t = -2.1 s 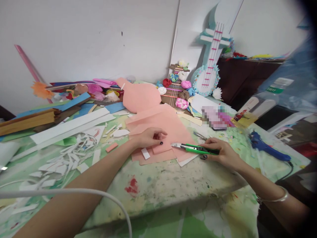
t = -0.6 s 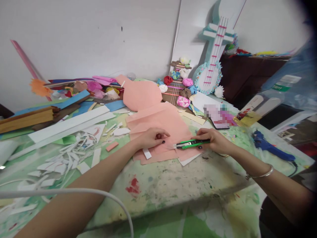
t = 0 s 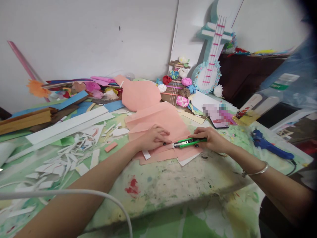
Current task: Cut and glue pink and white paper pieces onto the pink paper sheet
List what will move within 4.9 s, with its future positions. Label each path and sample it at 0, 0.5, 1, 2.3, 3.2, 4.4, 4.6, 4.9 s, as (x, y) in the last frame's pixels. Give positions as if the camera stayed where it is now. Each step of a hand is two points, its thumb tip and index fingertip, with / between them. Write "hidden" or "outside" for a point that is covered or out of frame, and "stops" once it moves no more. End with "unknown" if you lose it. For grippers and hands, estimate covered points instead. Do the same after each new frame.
left hand: (164, 142)/(171, 144) (162, 143)/(170, 144) (162, 143)/(170, 144) (164, 141)/(170, 142) (163, 142)/(170, 143) (164, 140)/(172, 139) (165, 141)/(170, 144) (165, 149)/(171, 145)
right hand: (196, 144)/(187, 139) (198, 145)/(189, 139) (201, 146)/(193, 141) (197, 148)/(190, 140) (193, 141)/(197, 144) (197, 148)/(189, 144) stops

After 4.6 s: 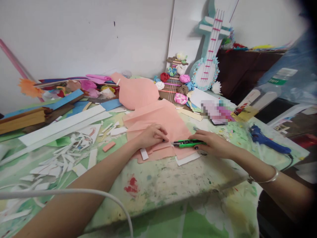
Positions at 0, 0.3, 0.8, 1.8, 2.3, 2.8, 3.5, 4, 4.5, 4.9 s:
green utility knife: (189, 143) (188, 142) (187, 142) (192, 146) (190, 145) (189, 146) (188, 146) (186, 146) (183, 145) (183, 145)
left hand: (164, 139)/(170, 141) (164, 147)/(170, 143) (166, 149)/(172, 143) (164, 141)/(170, 144) (164, 140)/(170, 144) (163, 140)/(171, 143) (164, 141)/(171, 144) (162, 140)/(171, 141) (158, 141)/(169, 142) (158, 140)/(168, 143)
right hand: (196, 145)/(188, 141) (195, 145)/(187, 140) (193, 144)/(184, 138) (199, 148)/(190, 141) (198, 147)/(189, 140) (196, 147)/(187, 141) (196, 147)/(187, 141) (192, 147)/(183, 141) stops

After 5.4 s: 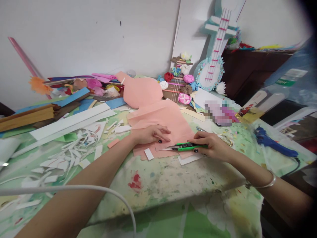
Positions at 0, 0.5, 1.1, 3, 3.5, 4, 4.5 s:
green utility knife: (188, 147) (188, 148) (188, 150) (237, 149) stops
small white rectangular piece: (149, 154) (149, 154) (149, 154) (149, 154) (150, 156) (157, 140) (165, 139)
left hand: (161, 139)/(170, 142) (162, 139)/(170, 143) (162, 139)/(170, 144) (157, 166)/(162, 151) (153, 162)/(154, 156) (162, 143)/(158, 140) (165, 144)/(164, 138)

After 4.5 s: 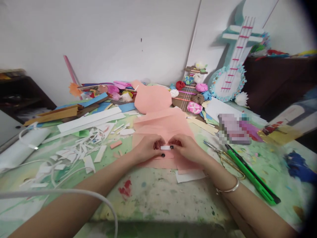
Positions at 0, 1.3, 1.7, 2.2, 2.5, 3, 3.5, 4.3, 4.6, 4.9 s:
small white rectangular piece: (166, 147) (166, 139) (166, 138) (163, 140) (163, 139) (163, 140) (167, 140) (168, 140) (166, 139) (166, 138)
small pink paper piece: (167, 153) (165, 144) (162, 146) (162, 150) (161, 149) (161, 145) (162, 141) (161, 144) (163, 145) (164, 145)
left hand: (164, 153)/(164, 146) (163, 145)/(164, 132) (163, 136)/(160, 129) (160, 137)/(159, 132) (160, 134)/(159, 131) (164, 139)/(160, 130) (166, 143)/(163, 131) (166, 143)/(163, 136) (166, 141)/(163, 135) (165, 140)/(163, 136)
right hand: (175, 146)/(169, 145) (168, 142)/(167, 143) (169, 142)/(168, 138) (167, 143)/(170, 143) (170, 143)/(170, 145) (171, 142)/(169, 146) (168, 142)/(167, 138) (165, 145)/(167, 140) (168, 141)/(168, 138) (168, 140)/(168, 137)

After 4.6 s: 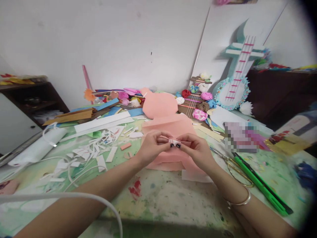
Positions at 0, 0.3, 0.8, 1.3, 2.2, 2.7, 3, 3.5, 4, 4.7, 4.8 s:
left hand: (175, 144)/(172, 139) (174, 143)/(172, 140) (175, 145)/(174, 139) (175, 145)/(174, 138) (175, 143)/(173, 140) (174, 144)/(174, 140) (173, 145)/(174, 141) (171, 145)/(177, 147) (174, 144)/(174, 144) (176, 146)/(176, 141) (175, 143)/(176, 141)

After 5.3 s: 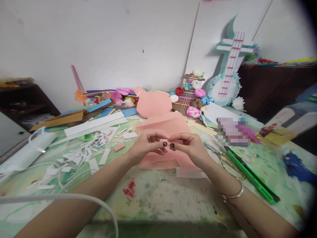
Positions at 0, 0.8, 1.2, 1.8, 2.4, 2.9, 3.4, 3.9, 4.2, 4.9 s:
small white rectangular piece: hidden (167, 142) (174, 138) (181, 131) (171, 138) (168, 140) (168, 145) (172, 139) (171, 139) (169, 140)
small pink paper piece: (168, 145) (168, 152) (168, 148) (165, 143) (163, 143) (162, 145) (165, 150) (166, 146) (164, 140) (169, 149)
right hand: (171, 146)/(169, 141) (167, 147)/(167, 143) (170, 142)/(170, 142) (180, 132)/(177, 132) (174, 141)/(175, 136) (170, 144)/(169, 138) (169, 146)/(170, 135) (174, 140)/(174, 138) stops

